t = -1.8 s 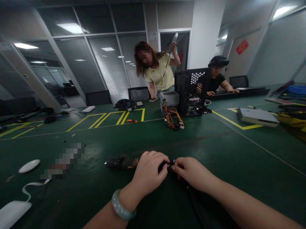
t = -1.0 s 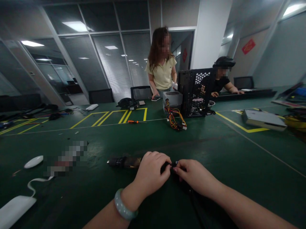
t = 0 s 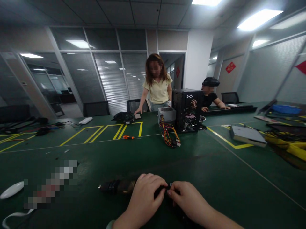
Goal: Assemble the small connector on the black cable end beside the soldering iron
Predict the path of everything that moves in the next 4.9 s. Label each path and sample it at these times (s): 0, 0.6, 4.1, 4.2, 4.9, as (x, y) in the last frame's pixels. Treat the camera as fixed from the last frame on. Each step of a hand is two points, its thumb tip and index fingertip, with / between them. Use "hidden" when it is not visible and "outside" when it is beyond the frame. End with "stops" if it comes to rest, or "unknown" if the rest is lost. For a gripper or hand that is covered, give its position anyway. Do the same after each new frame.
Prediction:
black and brown soldering iron: (132, 187) (131, 189) outside outside (133, 199)
black cable with connector: (181, 211) (183, 217) hidden hidden hidden
left hand: (163, 190)/(166, 188) (162, 191)/(166, 190) (162, 190)/(165, 179) (156, 184)/(159, 173) (161, 188)/(163, 172)
right hand: (170, 191)/(172, 200) (172, 193)/(172, 196) outside outside/(216, 220) (161, 222)/(160, 177)

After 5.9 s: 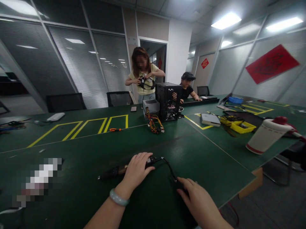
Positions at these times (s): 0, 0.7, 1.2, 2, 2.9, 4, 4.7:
black and brown soldering iron: (127, 169) (126, 173) (127, 176) (127, 176) (129, 171) stops
black cable with connector: (177, 183) (181, 169) (180, 176) (170, 178) stops
left hand: (155, 166)/(153, 154) (153, 167)/(152, 158) (154, 170)/(155, 162) (153, 172)/(154, 165) (155, 166)/(154, 164) (155, 167)/(157, 165) (155, 166)/(157, 163)
right hand: (181, 189)/(177, 179) (175, 168)/(175, 169) (173, 165)/(171, 170) (159, 166)/(159, 164) (162, 167)/(162, 168) (161, 165)/(160, 166) (162, 165)/(162, 167)

